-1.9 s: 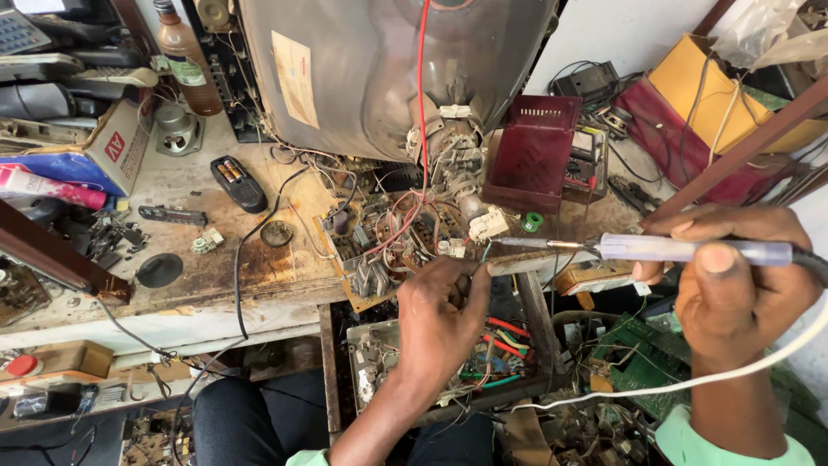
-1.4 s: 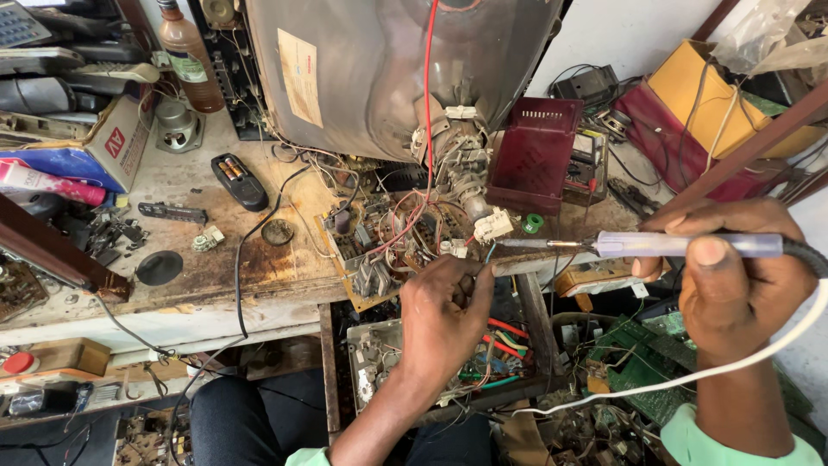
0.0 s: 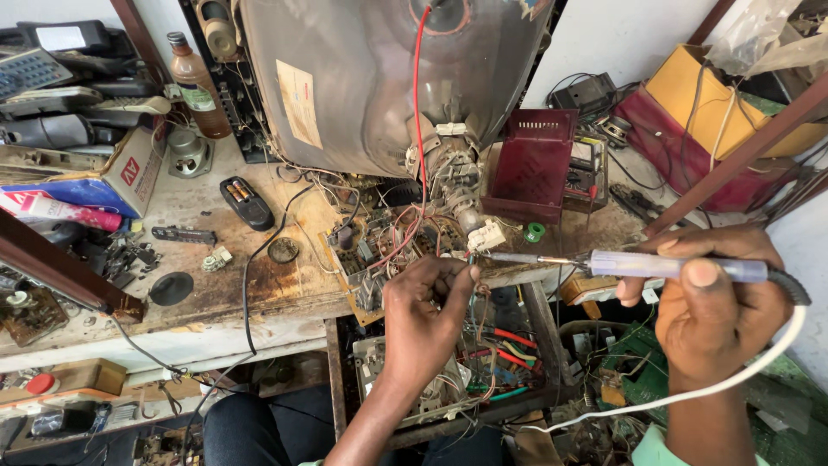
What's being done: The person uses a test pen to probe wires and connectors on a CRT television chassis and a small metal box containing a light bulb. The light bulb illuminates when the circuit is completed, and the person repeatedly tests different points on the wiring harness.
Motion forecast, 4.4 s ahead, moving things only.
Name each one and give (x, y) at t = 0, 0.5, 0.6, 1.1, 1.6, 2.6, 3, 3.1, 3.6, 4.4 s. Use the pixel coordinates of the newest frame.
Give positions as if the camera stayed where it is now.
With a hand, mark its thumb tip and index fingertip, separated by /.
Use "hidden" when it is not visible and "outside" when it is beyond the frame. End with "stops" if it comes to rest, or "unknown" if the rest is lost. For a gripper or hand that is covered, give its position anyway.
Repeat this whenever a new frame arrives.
soldering iron with translucent lilac handle: (634, 264) (630, 259) (631, 260) (626, 259) (620, 252) (617, 250) (617, 250) (617, 250) (650, 252) (652, 215)
right hand: (698, 265)/(678, 261) (702, 259)/(679, 257) (703, 259)/(680, 258) (692, 258)/(676, 258) (689, 248)/(669, 254) (689, 244)/(665, 255) (686, 246)/(663, 254) (686, 245)/(662, 255) (729, 255)/(701, 263) (645, 249)/(647, 225)

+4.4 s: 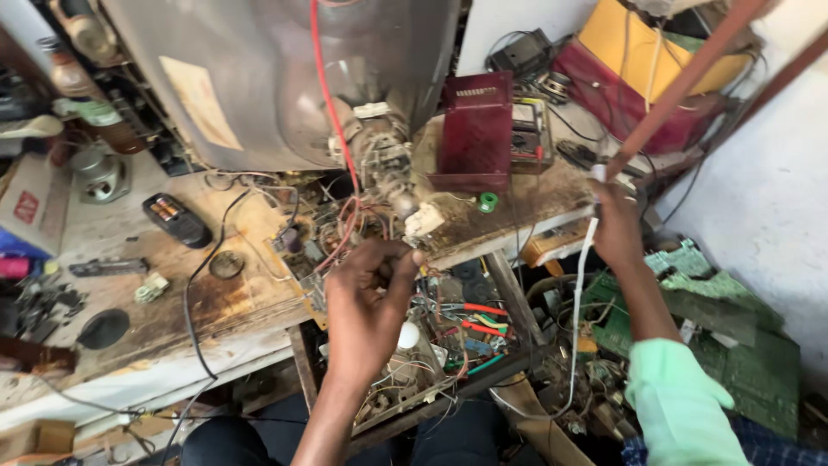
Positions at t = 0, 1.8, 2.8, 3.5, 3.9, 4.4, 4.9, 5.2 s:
soldering iron with translucent lilac handle: (599, 172) (577, 180) stops
light blue wire lead: (417, 254) (433, 275) stops
left hand: (416, 256)/(414, 260) outside outside outside outside outside outside outside/(268, 465)
right hand: (595, 207)/(594, 183) (564, 267)/(583, 263) (561, 249)/(587, 260) stops

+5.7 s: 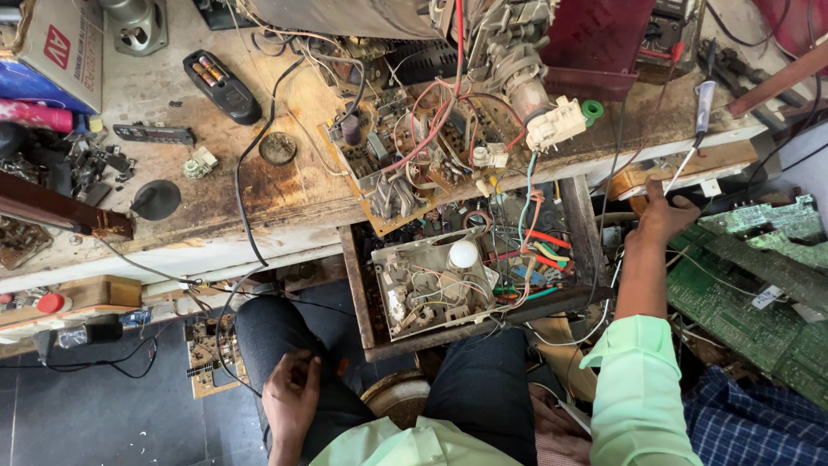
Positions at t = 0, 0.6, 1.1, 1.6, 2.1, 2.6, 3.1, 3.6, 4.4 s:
left hand: (316, 360)/(307, 354) (315, 359)/(307, 354) (315, 358)/(307, 353) (293, 325)/(293, 308) (338, 257)/(336, 236) (334, 247)/(334, 235) (334, 239)/(331, 233) (347, 237)/(331, 232) (401, 254)/(396, 228)
right hand: (652, 181)/(676, 196) (651, 181)/(676, 196) (651, 181)/(676, 196) (654, 183)/(679, 197) (653, 178)/(680, 194) (652, 183)/(676, 197) (654, 181)/(678, 195) (653, 183)/(675, 198) (496, 146)/(516, 150)

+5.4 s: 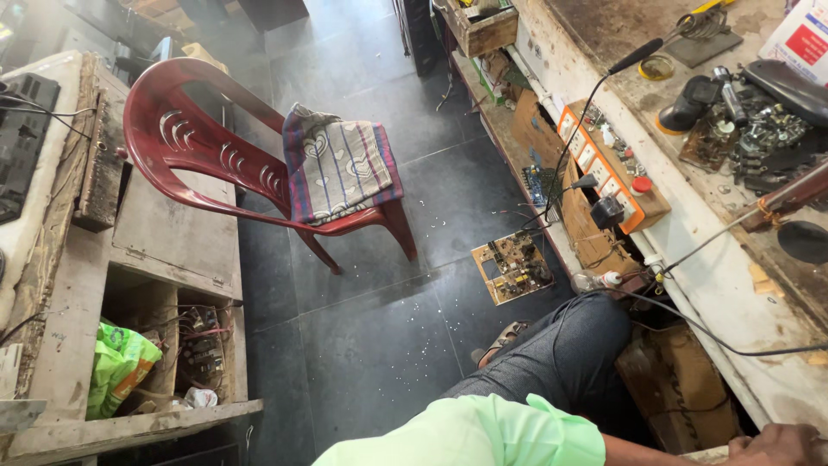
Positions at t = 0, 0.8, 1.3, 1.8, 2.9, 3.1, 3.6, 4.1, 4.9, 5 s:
left hand: (825, 448)/(811, 431) outside (827, 456)/(813, 427) (788, 427)/(766, 386) outside/(790, 394) outside/(793, 394) outside/(800, 399) outside/(797, 393) outside/(788, 387) outside/(792, 388)
right hand: outside/(752, 450) outside/(796, 448) outside/(808, 445) outside outside outside outside outside outside outside

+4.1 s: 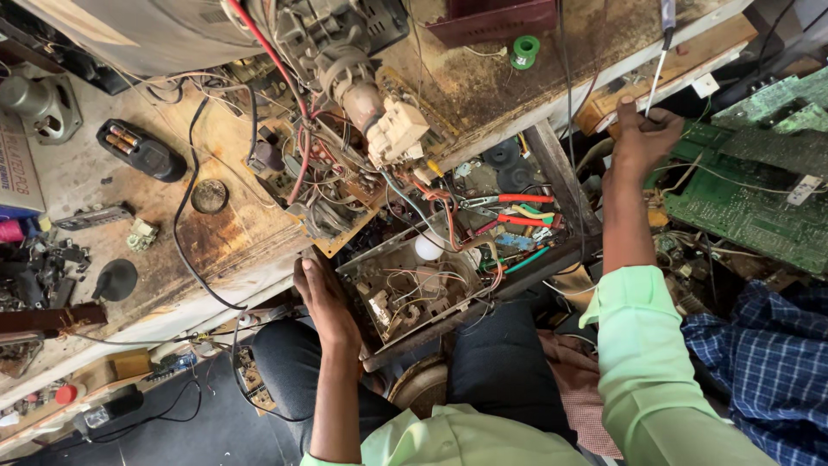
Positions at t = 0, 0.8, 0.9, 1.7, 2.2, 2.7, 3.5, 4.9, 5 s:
small orange power plug: hidden hidden hidden (614, 131) (621, 129) (623, 133) (622, 141) (587, 150) (581, 150)
right hand: (628, 102)/(652, 113) (625, 101)/(648, 111) (625, 101)/(648, 111) (628, 123)/(639, 127) (631, 133)/(631, 135) (633, 137)/(634, 141) (632, 140)/(635, 126) (599, 154)/(635, 118) (595, 155)/(630, 118)

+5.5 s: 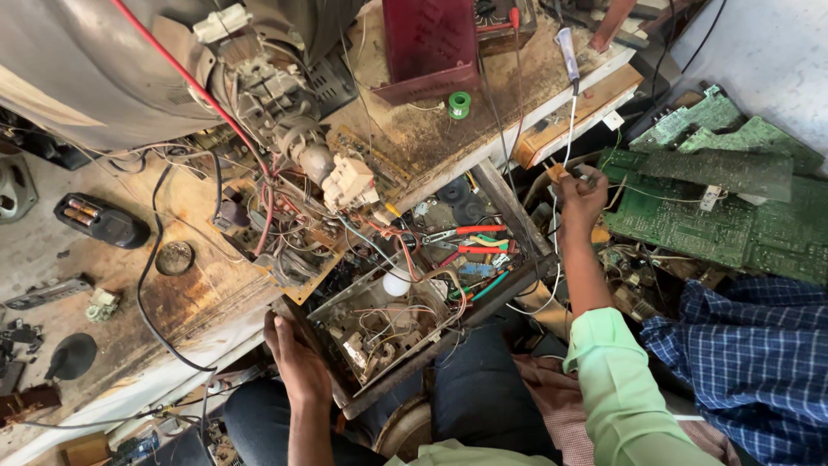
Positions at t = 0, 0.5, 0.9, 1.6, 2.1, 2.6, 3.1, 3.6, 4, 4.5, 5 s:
right hand: (566, 177)/(582, 171) (564, 170)/(582, 166) (566, 169)/(584, 167) (562, 167)/(584, 164) (560, 167)/(567, 163) (565, 167)/(566, 167) (565, 170)/(565, 169) (565, 171)/(565, 170) (564, 171)/(564, 170) (564, 170)/(568, 161) (560, 171)/(572, 153)

